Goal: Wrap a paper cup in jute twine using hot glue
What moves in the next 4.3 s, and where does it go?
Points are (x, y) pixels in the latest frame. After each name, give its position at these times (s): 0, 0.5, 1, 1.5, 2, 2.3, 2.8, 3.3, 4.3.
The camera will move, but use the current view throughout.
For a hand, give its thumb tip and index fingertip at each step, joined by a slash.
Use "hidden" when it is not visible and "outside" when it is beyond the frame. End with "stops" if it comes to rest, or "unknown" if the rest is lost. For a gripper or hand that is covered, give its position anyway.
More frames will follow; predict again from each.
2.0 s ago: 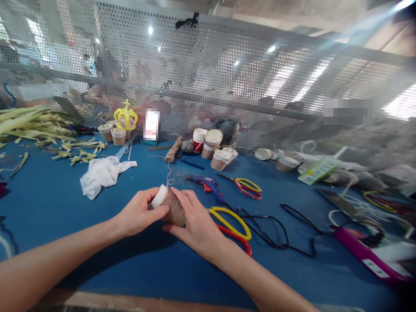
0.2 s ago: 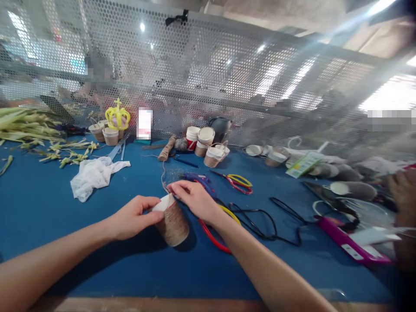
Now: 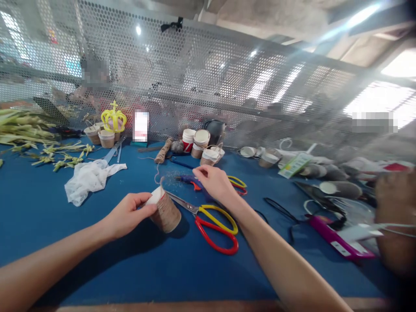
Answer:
blue hot glue gun: (192, 180) (199, 170) (200, 184) (195, 196) (194, 202) (194, 203) (195, 204) (192, 209) (191, 210)
left hand: (160, 206)/(162, 212) (160, 209)/(162, 208) (159, 202)/(162, 209) (158, 203)/(162, 208) (155, 206)/(159, 183) (154, 208)/(163, 193) (158, 209)/(159, 193) (157, 211)/(159, 195) unknown
right hand: (193, 174)/(191, 180) (201, 182)/(201, 177) (195, 194)/(194, 201) (189, 208)/(203, 220) (188, 214)/(198, 221) (189, 213)/(197, 221) (189, 215)/(196, 221) (188, 219)/(192, 223) (188, 221)/(199, 229)

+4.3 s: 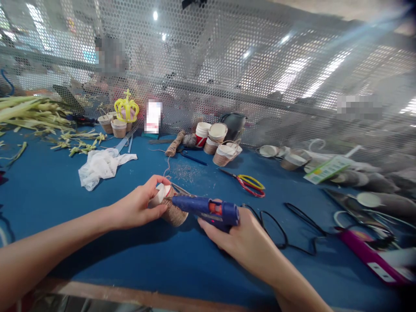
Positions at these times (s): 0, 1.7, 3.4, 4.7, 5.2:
blue hot glue gun: (210, 209) (215, 198) (213, 206) (213, 205) (215, 197)
right hand: (201, 219)/(212, 229) (204, 208)/(218, 221) (202, 217)/(212, 227) (201, 214)/(213, 225) (204, 207)/(220, 223)

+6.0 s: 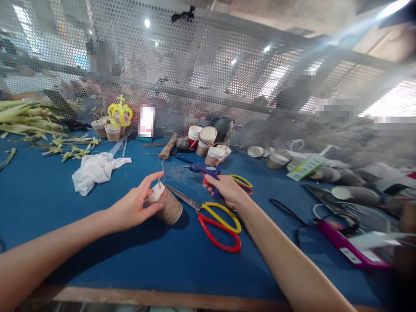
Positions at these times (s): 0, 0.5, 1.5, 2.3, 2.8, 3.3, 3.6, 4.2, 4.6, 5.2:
twine-wrapped paper cup: (166, 205) (168, 205) (171, 217) (171, 217) (172, 220) (173, 216) (183, 196) (179, 190) (174, 198) (169, 210)
blue hot glue gun: (206, 171) (201, 179) stops
jute twine strand: (162, 168) (162, 168) (180, 177) (181, 177) (181, 178) (175, 164) (175, 164) (175, 164) (175, 164) (173, 175)
left hand: (161, 204)/(163, 173) (162, 206)/(164, 174) (167, 211)/(172, 176) (166, 213)/(173, 177) (168, 216)/(174, 180) (169, 225)/(170, 175) (166, 208)/(162, 169) (183, 264)/(177, 283) (157, 186)/(153, 180) (169, 214)/(166, 212)
right hand: (203, 176)/(206, 183) (186, 175)/(187, 187) (175, 185)/(177, 190) (177, 187)/(179, 193) (174, 191)/(179, 196) (173, 189)/(175, 197) (183, 181)/(174, 184) (192, 171)/(191, 180) (185, 178)/(183, 182) (174, 189)/(175, 196)

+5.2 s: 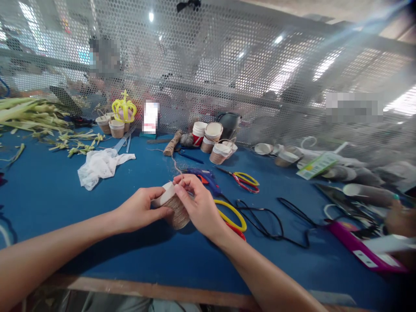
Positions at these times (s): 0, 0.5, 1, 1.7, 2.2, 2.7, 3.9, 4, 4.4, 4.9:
twine-wrapped paper cup: (173, 206) (172, 206) (170, 206) (189, 233) (193, 245) (189, 222) (180, 208) (179, 206) (176, 203) (175, 200)
blue hot glue gun: (205, 176) (205, 176) (205, 176) (205, 176) (205, 176) (203, 174) (205, 175) (204, 174) (223, 181) (214, 195)
jute twine strand: (177, 171) (178, 172) (174, 173) (181, 180) (167, 190) (167, 167) stops
left hand: (173, 210)/(170, 208) (173, 211)/(171, 208) (171, 203)/(166, 209) (177, 235)/(171, 241) (177, 248)/(174, 250) (174, 222)/(170, 228) (169, 211)/(161, 218) (168, 207)/(160, 213) (166, 201)/(163, 206) (165, 196)/(162, 203)
right hand: (178, 185)/(179, 192) (176, 187)/(177, 193) (170, 193)/(172, 197) (175, 154)/(175, 158) (154, 173)/(153, 175) (205, 180)/(208, 182) (208, 185)/(209, 186) (209, 182)/(208, 180) (210, 191)/(210, 197) (201, 206)/(214, 218)

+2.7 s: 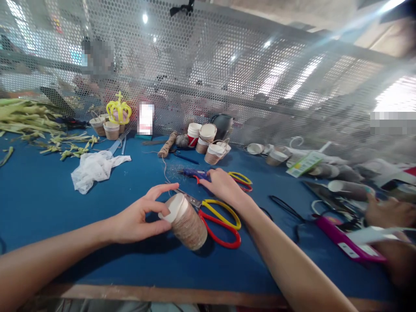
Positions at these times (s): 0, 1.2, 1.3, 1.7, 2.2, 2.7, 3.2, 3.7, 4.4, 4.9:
twine-wrapped paper cup: (186, 223) (176, 210) (175, 207) (172, 204) stops
blue hot glue gun: (199, 175) (200, 176) (200, 174) (217, 182) (210, 195) (206, 202) (205, 205) (203, 208) (211, 199) (205, 207)
left hand: (171, 223)/(167, 229) (166, 212)/(157, 219) (165, 209)/(156, 215) (163, 202)/(160, 208) stops
right hand: (200, 180)/(204, 182) (204, 185)/(205, 186) (204, 183)/(203, 181) (206, 191)/(205, 197) (197, 207)/(209, 218) (195, 212)/(205, 221) (196, 213)/(204, 222) (197, 215)/(202, 222) (202, 208)/(209, 218) (197, 216)/(206, 227)

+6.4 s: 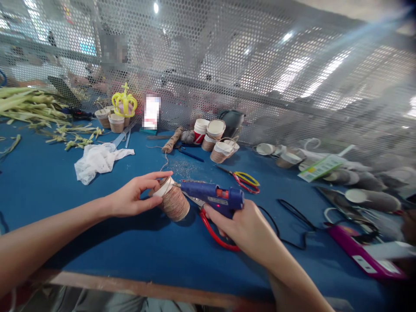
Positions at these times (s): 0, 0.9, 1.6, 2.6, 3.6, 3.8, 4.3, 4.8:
blue hot glue gun: (216, 195) (217, 199) (210, 209) (218, 198) (216, 192) (216, 183) (207, 170) hidden
left hand: (162, 198)/(158, 203) (161, 200)/(158, 204) (162, 198)/(156, 202) (161, 201)/(157, 205) (161, 201)/(157, 204) (161, 200)/(156, 204) (161, 203)/(153, 209) (162, 207)/(161, 209)
right hand: (204, 205)/(221, 220) (203, 209)/(218, 224) (201, 218)/(202, 222) (204, 208)/(219, 223) (204, 201)/(222, 219) (204, 196)/(215, 212) (206, 171)/(212, 182) (184, 172)/(175, 180)

